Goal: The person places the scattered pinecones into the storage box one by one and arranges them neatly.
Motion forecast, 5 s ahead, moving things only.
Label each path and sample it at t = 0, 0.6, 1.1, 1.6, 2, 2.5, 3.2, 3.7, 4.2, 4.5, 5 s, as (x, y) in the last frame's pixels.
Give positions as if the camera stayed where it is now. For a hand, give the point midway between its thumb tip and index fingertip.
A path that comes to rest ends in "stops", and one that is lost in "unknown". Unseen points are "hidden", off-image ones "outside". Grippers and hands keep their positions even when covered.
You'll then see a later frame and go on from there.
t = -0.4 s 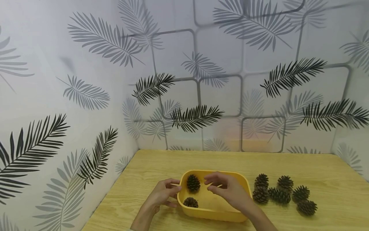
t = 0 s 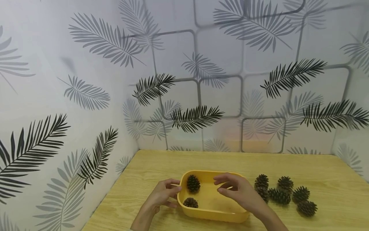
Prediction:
right hand: (214, 177) (224, 172) (236, 166) (248, 167) (253, 170) (254, 174) (254, 177) (251, 179) (248, 183) (246, 186) (243, 187)

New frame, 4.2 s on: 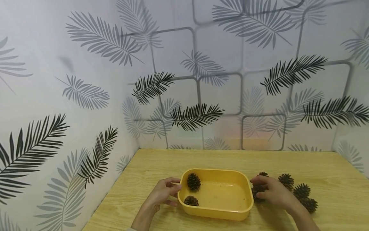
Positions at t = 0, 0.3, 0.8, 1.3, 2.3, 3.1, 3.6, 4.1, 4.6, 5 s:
round brown pinecone: (258, 192) (257, 191) (257, 191) (258, 190) (259, 186) (258, 181) (255, 179) (249, 179) (241, 179) (232, 178)
right hand: (248, 181) (246, 183) (243, 185) (244, 185) (248, 179) (248, 173) (244, 172) (238, 171) (231, 172) (224, 171)

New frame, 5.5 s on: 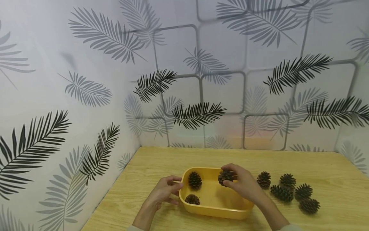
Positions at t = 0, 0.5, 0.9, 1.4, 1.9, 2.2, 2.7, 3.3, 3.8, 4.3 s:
round brown pinecone: (227, 178) (221, 180) (218, 180) (215, 181) (212, 182) (211, 184) stops
right hand: (219, 170) (215, 172) (212, 173) (208, 175) (205, 176) (207, 176) (209, 176) (212, 173) (217, 171) (221, 170)

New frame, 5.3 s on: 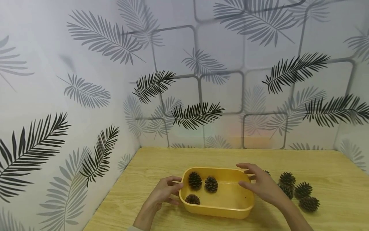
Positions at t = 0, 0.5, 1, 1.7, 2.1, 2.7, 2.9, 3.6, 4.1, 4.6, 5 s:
long dark pinecone: (287, 191) (287, 191) (287, 191) (287, 191) (287, 191) (287, 191) (287, 191) (281, 189) (278, 187) (276, 186) (273, 183)
right hand: (233, 168) (246, 166) (257, 167) (265, 169) (267, 170) (267, 175) (267, 177) (266, 181) (263, 180) (261, 176) (258, 173)

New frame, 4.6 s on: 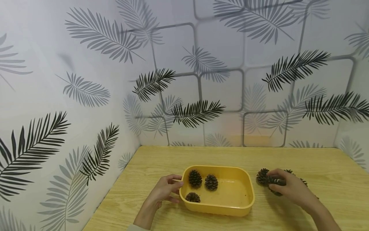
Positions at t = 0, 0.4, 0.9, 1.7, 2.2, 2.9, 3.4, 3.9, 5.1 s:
long dark pinecone: (276, 184) (273, 181) (268, 179) (258, 178) (252, 177) (242, 178) (234, 182) (228, 185) (220, 189)
right hand: (261, 174) (258, 171) (256, 168) (245, 167) (240, 167) (231, 169) (224, 172) (218, 175) (211, 179)

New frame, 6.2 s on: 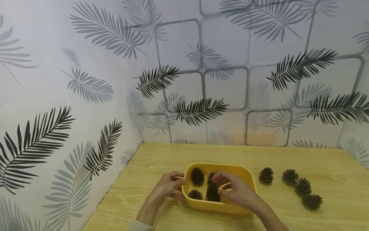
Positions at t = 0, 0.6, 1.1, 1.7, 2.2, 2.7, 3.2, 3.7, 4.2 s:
right hand: (212, 180) (213, 181) (214, 180) (216, 179) (223, 172) (231, 168) (236, 166) (241, 165) (244, 165)

